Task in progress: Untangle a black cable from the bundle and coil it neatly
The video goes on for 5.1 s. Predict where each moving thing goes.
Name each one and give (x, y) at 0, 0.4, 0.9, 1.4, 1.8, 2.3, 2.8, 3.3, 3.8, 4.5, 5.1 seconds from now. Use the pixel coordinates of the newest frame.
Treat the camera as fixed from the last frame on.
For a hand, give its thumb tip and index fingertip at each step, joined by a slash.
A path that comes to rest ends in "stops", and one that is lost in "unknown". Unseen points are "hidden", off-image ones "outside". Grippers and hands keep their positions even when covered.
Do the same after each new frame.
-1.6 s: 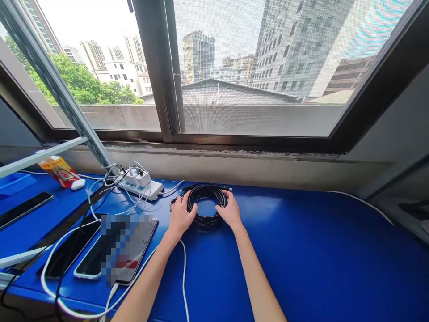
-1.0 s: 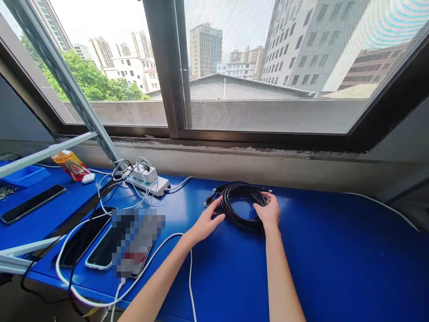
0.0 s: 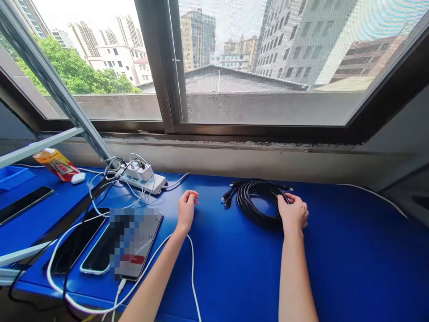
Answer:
black HDMI cable: hidden hidden (254, 184) (212, 197) (188, 198) (187, 199) (194, 194) (204, 191) (209, 189) (204, 190) (200, 197)
left hand: (193, 195)/(196, 197) (193, 196)/(197, 198) (214, 205)/(217, 205) (198, 187)/(207, 199) (177, 178)/(185, 185) (167, 176)/(180, 187) (147, 184)/(165, 186) (166, 189)/(179, 190) (198, 190)/(198, 184) (181, 181)/(186, 188) (176, 188)/(182, 189)
right hand: (280, 191)/(284, 195) (283, 191)/(287, 189) (262, 181)/(266, 181) (201, 206)/(195, 207) (188, 219)/(188, 213) (204, 201)/(200, 213) (231, 190)/(229, 198) (236, 191)/(234, 181) (201, 211)/(205, 213) (239, 193)/(232, 187) (251, 194)/(249, 187)

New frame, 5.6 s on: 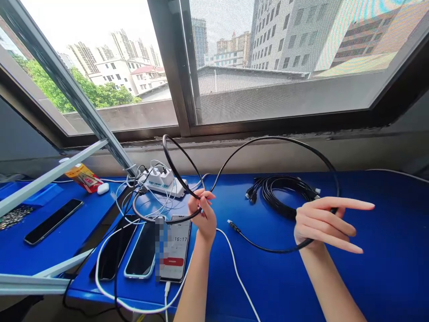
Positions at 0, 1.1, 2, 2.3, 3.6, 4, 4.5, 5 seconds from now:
black HDMI cable: (241, 183) (232, 188) (236, 156) (260, 159) (254, 151) (233, 178) (271, 162) (293, 154)
left hand: (203, 197)/(204, 194) (216, 184)/(218, 182) (182, 134)/(203, 162) (183, 141)/(199, 188) (201, 126)/(196, 180) (223, 129)/(227, 176) (258, 154)/(236, 126) (237, 132)/(234, 150)
right hand: (337, 211)/(378, 210) (256, 202)/(265, 203) (284, 131)/(256, 129) (317, 136)/(285, 124) (280, 139)/(284, 113) (246, 165)/(229, 152) (275, 152)/(268, 140) (315, 138)/(342, 123)

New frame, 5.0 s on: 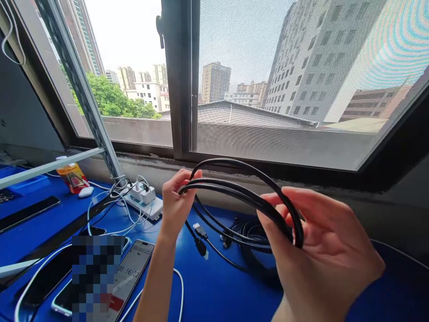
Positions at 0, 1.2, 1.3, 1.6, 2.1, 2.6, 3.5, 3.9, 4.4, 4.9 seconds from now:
black HDMI cable: (241, 210) (269, 193) (270, 193) (283, 188) (249, 190) (238, 201) (247, 214) (217, 208) (180, 205) (186, 205)
left hand: (204, 173)/(201, 188) (249, 204)/(247, 260) (247, 204)/(245, 256) (243, 195)/(253, 197) (221, 178)/(225, 172) (209, 187)/(214, 168) (227, 185)/(229, 172) (197, 179)/(207, 194) (159, 180)/(179, 195) (171, 180)/(168, 204)
right hand: (257, 202)/(271, 196) (275, 189)/(294, 170) (283, 191)/(304, 172) (289, 198)/(319, 174) (267, 186)/(276, 178) (247, 197)/(260, 170) (269, 187)/(270, 180) (246, 188)/(246, 177) (209, 190)/(199, 178) (201, 184)/(203, 183)

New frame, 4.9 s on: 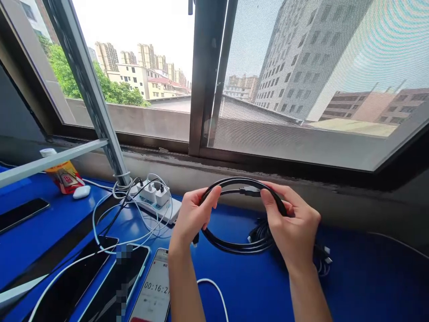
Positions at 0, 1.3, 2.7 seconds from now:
black HDMI cable: (241, 215) (262, 235) (272, 229)
left hand: (224, 185)/(212, 211) (246, 208)/(227, 223) (252, 196)/(240, 208)
right hand: (259, 188)/(253, 186) (304, 197)/(266, 181) (286, 196)/(287, 187)

